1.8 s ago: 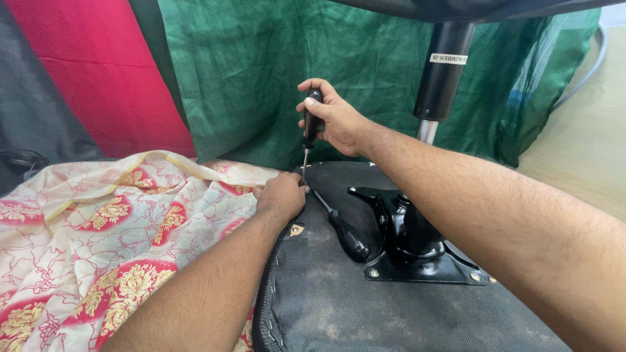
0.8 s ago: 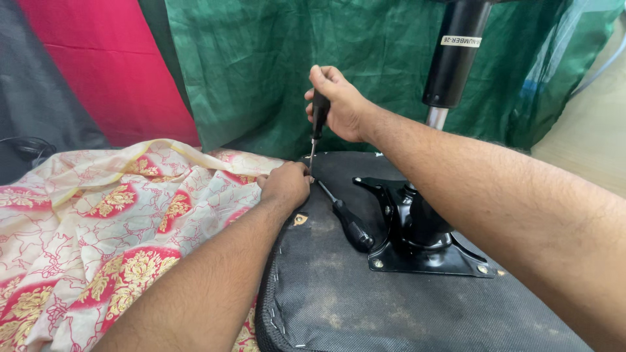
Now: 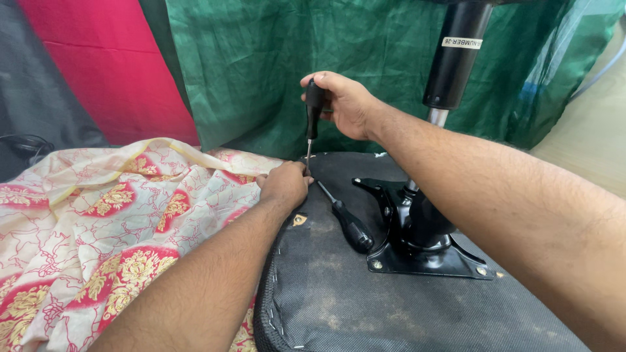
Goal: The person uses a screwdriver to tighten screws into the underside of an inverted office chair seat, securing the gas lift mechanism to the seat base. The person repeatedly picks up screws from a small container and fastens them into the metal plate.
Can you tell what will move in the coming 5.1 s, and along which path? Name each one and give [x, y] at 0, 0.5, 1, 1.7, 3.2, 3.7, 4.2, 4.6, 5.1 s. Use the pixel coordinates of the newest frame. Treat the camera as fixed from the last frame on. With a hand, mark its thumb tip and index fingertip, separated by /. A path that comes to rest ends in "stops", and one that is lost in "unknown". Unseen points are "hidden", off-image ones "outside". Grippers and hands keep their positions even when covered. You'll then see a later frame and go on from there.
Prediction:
right hand: [318, 78]/[308, 83] [315, 84]/[303, 85] [314, 78]/[307, 84] [308, 87]/[304, 88] [300, 104]/[300, 93] [303, 104]/[315, 95] [305, 94]/[317, 96] [305, 98]/[318, 90] [305, 100]/[314, 97]

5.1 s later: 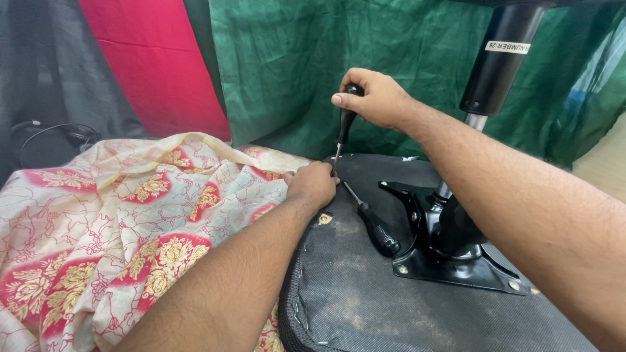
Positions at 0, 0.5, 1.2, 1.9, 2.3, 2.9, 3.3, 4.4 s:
black-handled screwdriver: [346, 121] [346, 121] [347, 124] [381, 172] [376, 201] [380, 190] [379, 122] [363, 105]
small metal screw: hidden hidden hidden hidden hidden hidden [322, 159] [344, 152]
left hand: [337, 180]/[333, 180] [337, 179]/[333, 178] [336, 181]/[333, 178] [255, 214]/[264, 212] [266, 217]/[271, 214] [252, 191]/[253, 186] [317, 157]/[315, 154] [341, 153]/[336, 146]
right hand: [338, 100]/[347, 98] [340, 89]/[340, 94] [343, 106]/[355, 93] [375, 185]/[380, 155] [372, 216]/[375, 189] [374, 202]/[377, 174] [372, 105]/[380, 94] [363, 87]/[374, 63]

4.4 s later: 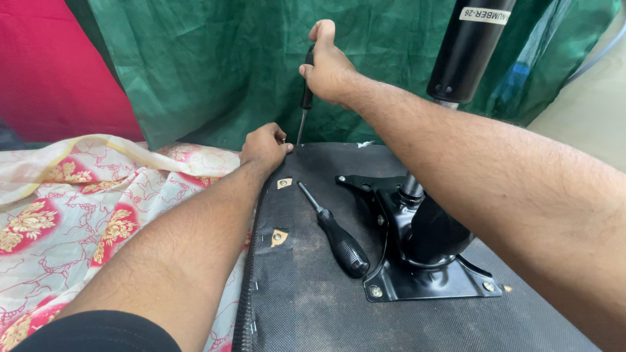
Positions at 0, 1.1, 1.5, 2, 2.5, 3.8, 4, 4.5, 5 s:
black-handled screwdriver: [308, 92] [302, 76] [298, 77] [297, 82] [286, 81] [298, 79] [298, 79] [294, 81] [287, 79]
right hand: [306, 70]/[317, 39] [296, 67]/[303, 29] [290, 69]/[301, 28] [301, 53]/[298, 37] [271, 46]/[278, 38] [298, 38]/[299, 37] [297, 39]/[300, 36] [290, 36]/[305, 12] [273, 49]/[288, 40]

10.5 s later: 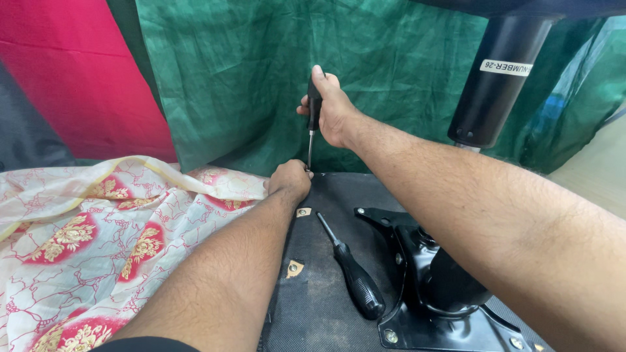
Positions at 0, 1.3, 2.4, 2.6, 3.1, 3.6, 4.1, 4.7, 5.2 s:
right hand: [316, 67]/[309, 78] [302, 77]/[309, 83] [310, 71]/[312, 82] [308, 76]/[302, 87] [314, 71]/[303, 83] [317, 74]/[306, 87] [321, 69]/[304, 85] [304, 76]/[306, 90] [304, 76]/[304, 86]

